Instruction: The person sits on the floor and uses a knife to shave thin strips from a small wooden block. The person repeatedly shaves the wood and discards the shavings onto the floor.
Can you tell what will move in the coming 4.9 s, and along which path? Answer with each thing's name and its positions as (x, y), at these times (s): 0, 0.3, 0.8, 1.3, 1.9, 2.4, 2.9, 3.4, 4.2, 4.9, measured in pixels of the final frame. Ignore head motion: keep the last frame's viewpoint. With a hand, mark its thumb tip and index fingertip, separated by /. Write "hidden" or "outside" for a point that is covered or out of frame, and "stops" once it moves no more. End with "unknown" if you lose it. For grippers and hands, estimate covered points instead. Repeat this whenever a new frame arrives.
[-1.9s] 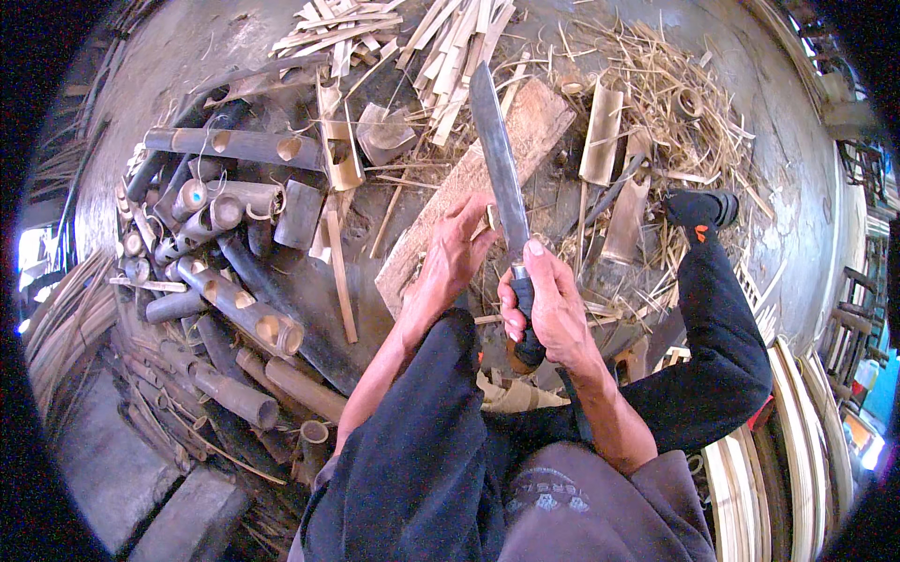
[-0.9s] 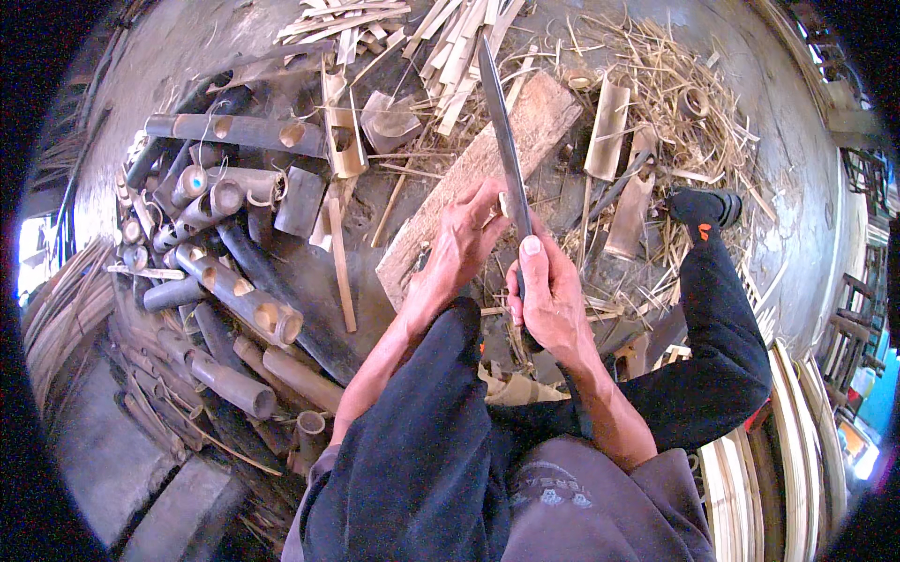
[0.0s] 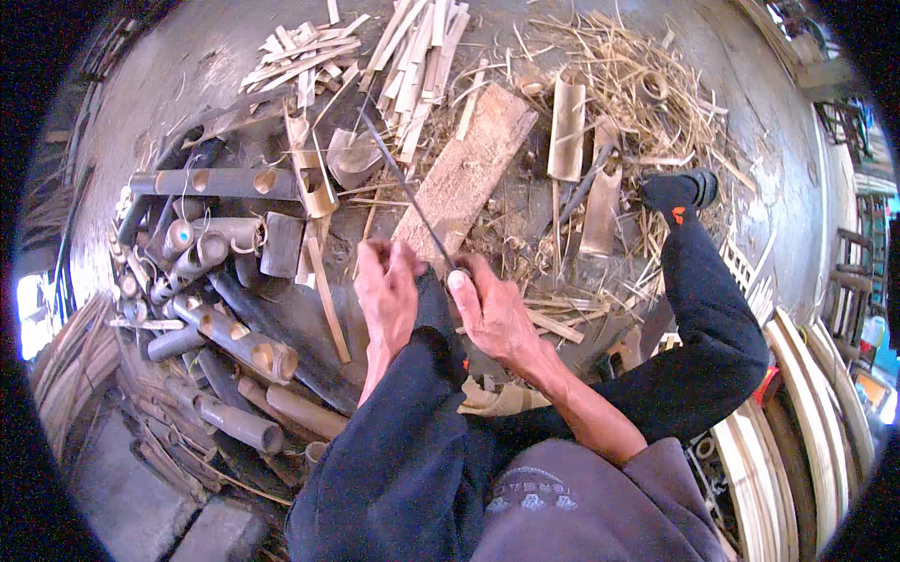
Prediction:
large knife with black handle: (419, 211) (404, 218) (451, 243) (458, 258) (480, 222) (457, 207) (458, 209) (455, 209) (461, 192) (434, 191)
flat bamboo strip: (401, 256) (429, 237) (393, 247) (401, 252) (410, 212) (457, 236) (459, 234) (457, 234) (470, 225) (440, 231)
left hand: (404, 246)/(407, 250) (409, 241)/(416, 260) (341, 254)/(360, 268) (357, 263)/(369, 266) (425, 213)/(416, 189) (467, 250)/(462, 225) (467, 249)/(466, 225) (463, 247)/(462, 224) (473, 241)/(471, 224) (413, 267)/(394, 239)
right hand: (454, 277)/(456, 264) (452, 275)/(456, 280) (473, 275)/(471, 289) (464, 297)/(470, 307) (493, 280)/(492, 246) (493, 256)/(483, 304) (495, 258)/(483, 305) (485, 263)/(466, 285) (492, 279)/(484, 238) (470, 259)/(460, 227)

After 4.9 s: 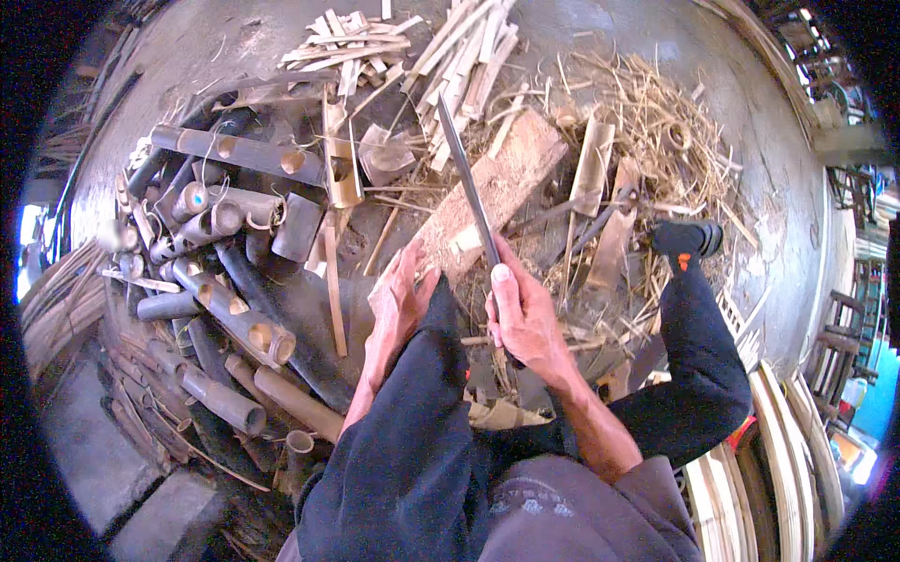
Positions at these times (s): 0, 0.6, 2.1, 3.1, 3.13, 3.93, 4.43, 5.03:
large knife with black handle: (474, 204) (499, 235) (471, 215) (500, 302) (504, 303) (459, 248) (463, 269) (474, 257)
flat bamboo strip: (464, 242) (498, 231) (491, 185) (397, 203) (399, 204) (422, 236) (437, 233) (409, 226)
left hand: (432, 272)/(417, 241) (520, 228)/(522, 197) (520, 182)/(509, 169) (347, 182)/(341, 189) (345, 181)/(338, 187) (397, 231)/(400, 241) (399, 233)/(398, 245) (414, 228)/(410, 209)
right hand: (499, 275)/(491, 242) (495, 270)/(505, 236) (467, 243)/(477, 229) (502, 327)/(506, 306) (503, 323)/(511, 298) (469, 298)/(470, 303) (470, 298)/(470, 307) (491, 294)/(485, 305)

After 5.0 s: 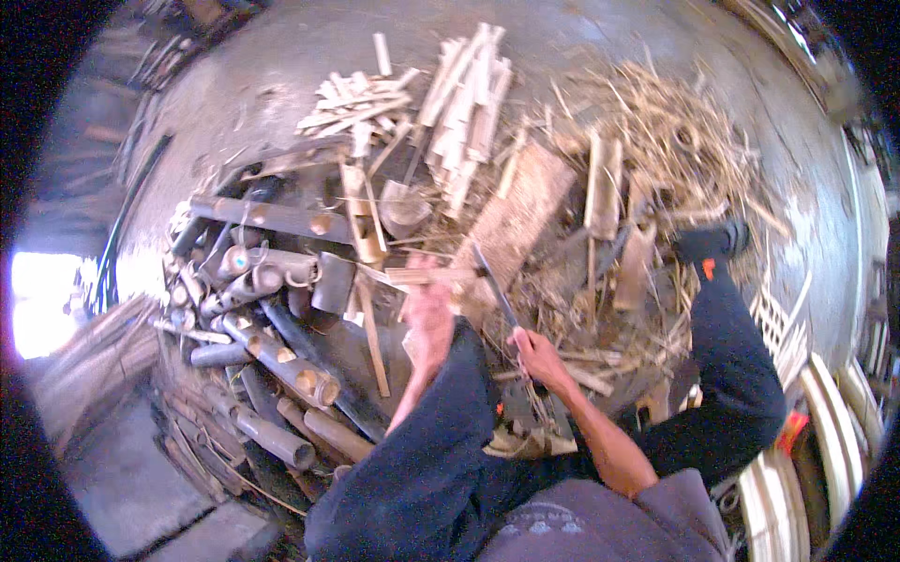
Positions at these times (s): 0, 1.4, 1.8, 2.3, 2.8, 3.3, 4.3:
large knife with black handle: (499, 295) (527, 287) (495, 308) (481, 286) (395, 228) (523, 234) (501, 272)
flat bamboo strip: (429, 275) (436, 267) (434, 284) (441, 278) (384, 284) (444, 270) (504, 289)
left hand: (433, 277)/(428, 259) (408, 252)/(420, 254) (398, 280)/(416, 276) (404, 284)/(426, 274) (348, 287)/(352, 273) (469, 260)/(471, 245) (495, 275)/(507, 284)
right hand: (518, 329)/(516, 340) (538, 328)/(537, 339) (507, 340)/(516, 347) (497, 332)/(504, 343) (450, 284)/(463, 243) (525, 320)/(540, 270) (533, 312)/(517, 353)

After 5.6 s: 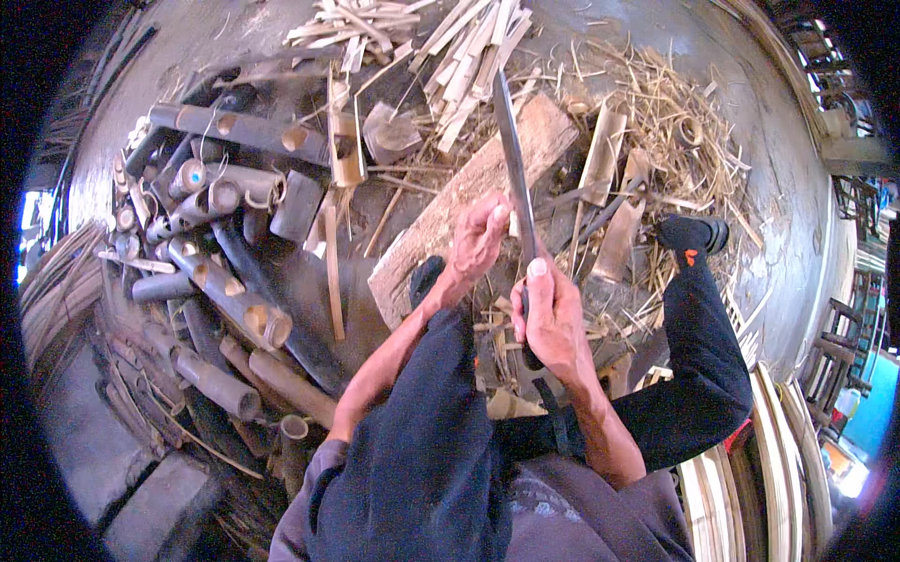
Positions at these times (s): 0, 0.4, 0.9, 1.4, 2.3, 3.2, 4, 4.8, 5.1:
large knife with black handle: (519, 190) (518, 173) (504, 170) (464, 184) (460, 181) (476, 187) (470, 216) (484, 241) (498, 209)
flat bamboo strip: (512, 223) (518, 215) (501, 208) (407, 203) (412, 189) (507, 215) (464, 214) (498, 235) (459, 213)
left hand: (507, 202)/(508, 220) (503, 202)/(514, 220) (489, 195)/(505, 207) (409, 201)/(430, 192) (392, 182)/(417, 174) (514, 228)/(504, 190) (497, 201)/(489, 188) (504, 215)/(497, 210) (502, 210)/(495, 206)
right hand: (535, 262)/(525, 232) (533, 262)/(527, 223) (525, 244)/(520, 210) (510, 259)/(505, 224) (495, 246)/(502, 221) (495, 249)/(493, 238) (487, 253)/(499, 245) (484, 260)/(493, 256) (498, 262)/(501, 251)

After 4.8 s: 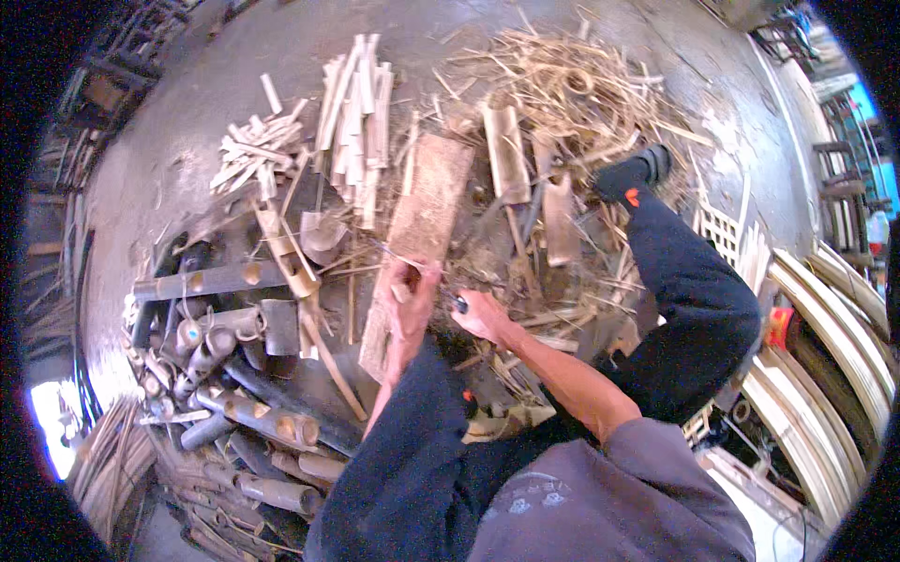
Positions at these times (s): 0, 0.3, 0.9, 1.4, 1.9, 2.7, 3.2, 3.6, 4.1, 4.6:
large knife with black handle: (433, 284) (424, 253) (419, 319) (432, 311) (431, 295) (430, 303) (430, 303) (430, 303) (433, 298) (436, 294)
flat bamboo strip: (404, 288) (373, 284) (368, 321) (373, 315) (367, 326) (390, 318) (235, 157) stops
flat bamboo strip: hidden hidden (425, 178) (425, 178) (425, 178) (425, 178) (425, 178) (413, 188) (391, 278) (334, 279)
left hand: (422, 260)/(415, 258) (420, 256)/(416, 255) (363, 317)/(364, 311) (361, 314)/(366, 304) (320, 320)/(332, 306) (386, 304)/(390, 287) (209, 194)/(217, 190) (358, 232)/(364, 228) (324, 216)/(362, 224) (263, 279)/(287, 257)
right hand: (445, 298)/(453, 291) (453, 296)/(454, 284) (448, 356)/(453, 339) (461, 346)/(468, 331) (455, 317)/(461, 282) (445, 323)/(461, 339) (459, 258)/(464, 261) (437, 232)/(448, 221) (427, 294)/(439, 312) (482, 327)/(490, 292)

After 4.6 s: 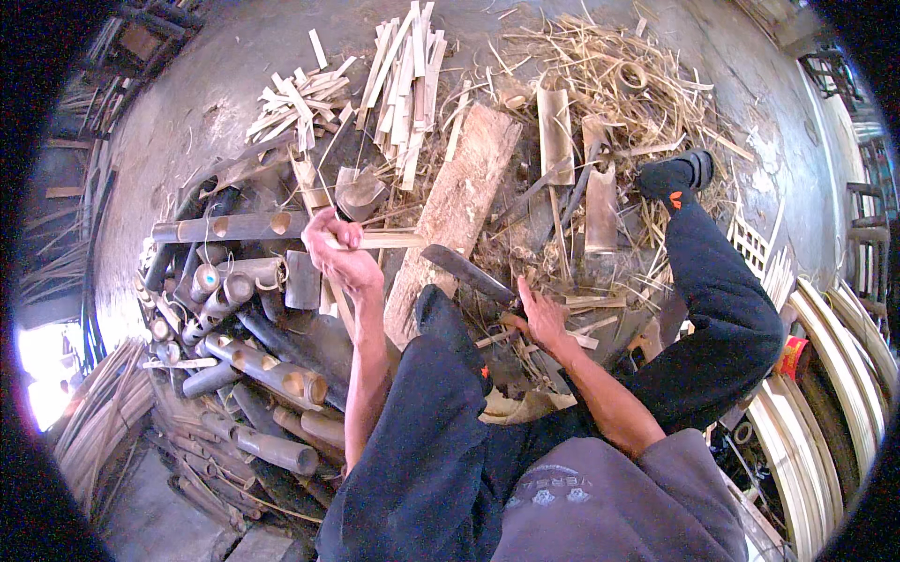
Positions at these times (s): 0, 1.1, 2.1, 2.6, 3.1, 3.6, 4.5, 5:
large knife with black handle: (471, 275) (480, 260) (479, 269) (494, 282) (479, 288) (478, 292) (563, 203) (412, 215)
flat bamboo strip: (377, 240) (400, 257) hidden hidden hidden hidden hidden hidden
half-round bamboo section: (555, 136) (555, 136) (555, 136) (555, 136) (555, 136) (546, 120) (406, 199) (430, 226)
left hand: (304, 230)/(332, 212) (422, 255)/(429, 257) (373, 166)/(362, 159) (275, 162)/(279, 165) (324, 119)/(318, 118) (560, 153)/(545, 146) (402, 209)/(395, 201) (448, 232)/(440, 218)
right hand: (510, 316)/(523, 283) (506, 293)/(510, 311) (501, 303)/(507, 304) (514, 317)/(522, 323) (497, 319)/(506, 320) (472, 319)/(482, 326) (559, 267)/(569, 239) (464, 276)/(460, 270)

